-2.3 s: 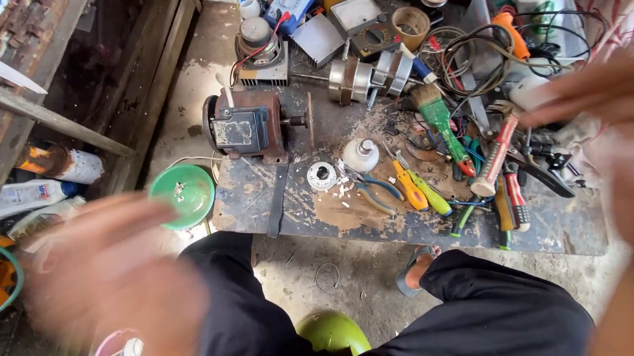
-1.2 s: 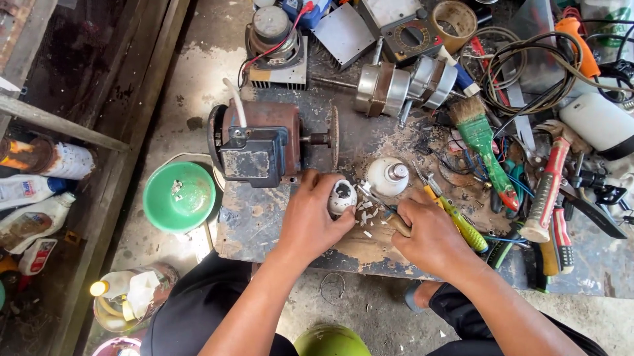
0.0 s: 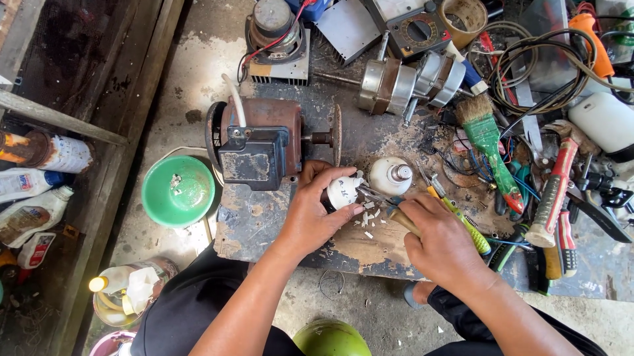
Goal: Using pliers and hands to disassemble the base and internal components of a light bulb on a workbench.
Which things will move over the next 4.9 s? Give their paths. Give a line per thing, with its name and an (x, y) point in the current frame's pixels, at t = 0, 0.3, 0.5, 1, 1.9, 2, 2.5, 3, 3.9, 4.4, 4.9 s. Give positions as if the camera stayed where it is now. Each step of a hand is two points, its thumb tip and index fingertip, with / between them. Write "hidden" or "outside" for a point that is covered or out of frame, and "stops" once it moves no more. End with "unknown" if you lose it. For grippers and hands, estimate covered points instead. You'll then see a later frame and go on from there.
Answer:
white light bulb base: (342, 192) (353, 195) (347, 196) (349, 203) (341, 206) (340, 204) (341, 197) (347, 197) (350, 203) (338, 194) (341, 196)
pliers with blue and tan handles: (392, 207) (388, 213) (383, 217) (388, 222) (397, 226) (397, 226) (402, 213) (402, 214) (388, 220) (390, 216) (398, 215)
left hand: (360, 208)/(351, 168) (368, 210)/(359, 175) (349, 196)/(348, 176) (337, 184)/(352, 189) (338, 177)/(357, 189) (335, 172)/(356, 187) (323, 165)/(351, 181) (320, 164)/(358, 181) (339, 175)/(362, 185) (358, 192)/(353, 184) (340, 178)/(354, 190)
right hand: (417, 233)/(397, 209) (392, 239)/(398, 221) (384, 236)/(393, 224) (382, 228)/(393, 225) (393, 237)/(408, 240) (393, 237)/(407, 241) (394, 222)/(403, 229) (396, 225)/(400, 217) (384, 229)/(392, 222) (390, 225)/(400, 221) (391, 225)/(401, 224)

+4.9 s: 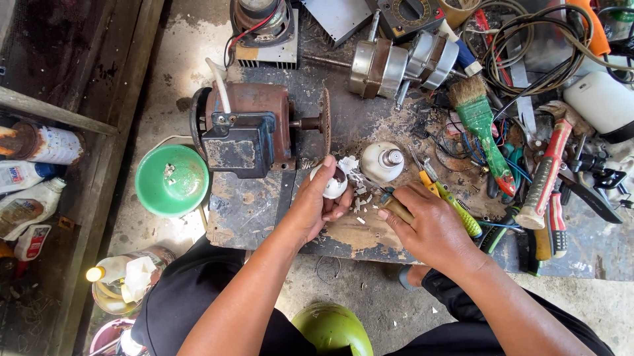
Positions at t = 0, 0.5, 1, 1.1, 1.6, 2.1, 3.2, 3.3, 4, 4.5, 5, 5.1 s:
pliers with blue and tan handles: (388, 200) (387, 199) (384, 203) (383, 203) (385, 200) (389, 198) (387, 197) (387, 197) (384, 190) (381, 195) (382, 199) (372, 207)
left hand: (331, 163)/(346, 175) (347, 167)/(355, 187) (341, 167)/(342, 194) (338, 164)/(338, 198) (319, 152)/(344, 171) (327, 158)/(343, 164) (349, 198)/(341, 164) (349, 198)/(341, 164) (345, 195)/(340, 162) (340, 195)/(325, 169) (347, 199)/(330, 173) (348, 200)/(329, 174)
right hand: (383, 210)/(393, 208) (386, 213)/(390, 205) (391, 211)/(392, 211) (387, 210)/(394, 214) (382, 210)/(390, 208) (388, 214)/(393, 203) (395, 222)/(394, 204) (396, 221)/(395, 204) (394, 211)/(393, 198) (394, 217)/(391, 203) (395, 201)/(393, 189) (391, 200)/(392, 192)

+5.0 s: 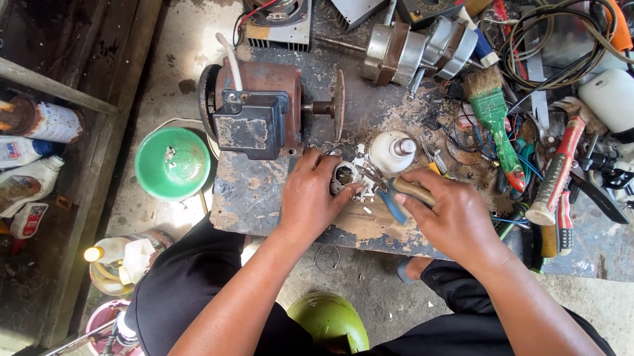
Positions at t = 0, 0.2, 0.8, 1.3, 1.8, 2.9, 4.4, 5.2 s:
pliers with blue and tan handles: (392, 190) (382, 198) (379, 197) (371, 200) (367, 198) (375, 196) (367, 200) (369, 193)
right hand: (405, 193)/(404, 181) (402, 192)/(403, 184) (398, 200)/(403, 183) (385, 209)/(392, 198) (384, 206)/(391, 190) (392, 207)/(399, 189) (392, 206)/(392, 188) (397, 196)/(398, 185)

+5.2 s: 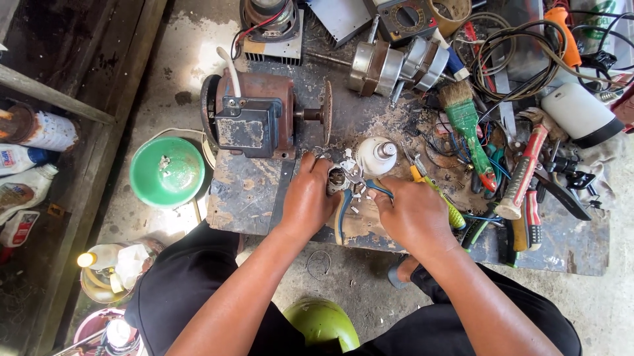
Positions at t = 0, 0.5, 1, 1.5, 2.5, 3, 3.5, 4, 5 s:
white light bulb base: (337, 179) (333, 180) (327, 178) (328, 175) (329, 177) (325, 165) (345, 191) (323, 175) (326, 174)
pliers with blue and tan handles: (355, 193) (365, 191) (362, 193) (356, 199) (347, 202) (350, 203) (367, 205) (381, 199) (375, 196)
left hand: (338, 196)/(329, 168) (335, 198)/(329, 167) (326, 197)/(332, 161) (326, 194)/(331, 160) (330, 192)/(331, 160) (327, 183)/(326, 150) (345, 203)/(354, 175) (330, 178)/(325, 154) (331, 185)/(329, 182)
right hand: (380, 194)/(381, 185) (385, 184)/(380, 177) (379, 197)/(381, 182) (371, 201)/(378, 191) (358, 209)/(357, 208) (352, 212)/(352, 208) (370, 190)/(371, 190) (385, 209)/(392, 207) (381, 214)/(386, 204)

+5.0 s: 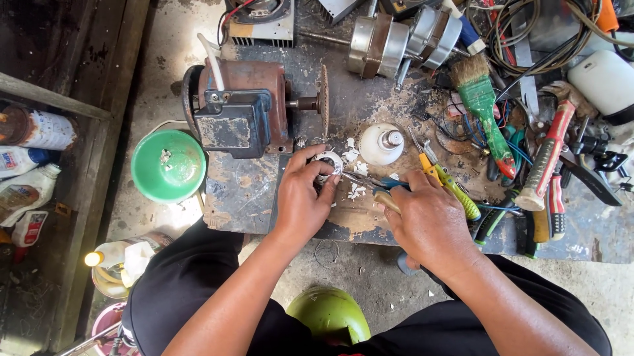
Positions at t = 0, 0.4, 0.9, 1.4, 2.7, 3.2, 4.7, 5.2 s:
white light bulb base: (328, 167) (334, 164) (338, 165) (346, 170) (337, 176) stops
pliers with blue and tan handles: (381, 189) (393, 191) (397, 191) (387, 196) (375, 204) (375, 203) (373, 188) (371, 184)
left hand: (334, 179)/(330, 176) (333, 176)/(331, 171) (337, 177)/(333, 173) (348, 189)/(343, 172) (354, 199)/(352, 160) (355, 191)/(350, 151) (343, 190)/(332, 150) (345, 191)/(334, 156)
right hand: (388, 208)/(394, 197) (393, 206)/(396, 202) (394, 209)/(395, 202) (385, 216)/(391, 216) (376, 225)/(368, 226) (375, 221)/(367, 217) (384, 209)/(392, 204) (387, 206)/(390, 200)

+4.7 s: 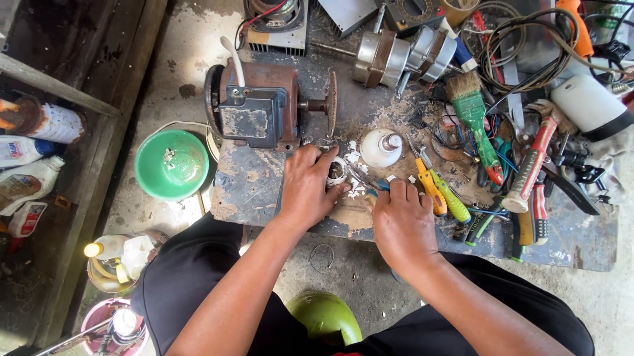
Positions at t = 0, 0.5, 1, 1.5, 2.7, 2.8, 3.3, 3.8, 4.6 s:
white light bulb base: (337, 171) (338, 170) (336, 170) (336, 170) (355, 181) (352, 181) (358, 174) (357, 178) (353, 174)
pliers with blue and tan handles: (372, 187) (370, 183) (369, 170) (375, 177) (365, 169) (365, 169) hidden hidden hidden
left hand: (344, 188)/(336, 150) (346, 189)/(338, 156) (336, 189)/(336, 146) (339, 188)/(338, 139) (351, 180)/(359, 167) (349, 183)/(357, 169) (350, 190)/(355, 177) (349, 190)/(353, 182) (349, 185)/(346, 186)
right hand: (382, 208)/(390, 203) (384, 204)/(388, 198) (382, 193)/(390, 189) (374, 199)/(389, 189) (364, 190)/(362, 197) (362, 191)/(360, 199) (363, 186)/(360, 195) (362, 186)/(358, 195) (367, 183)/(358, 173)

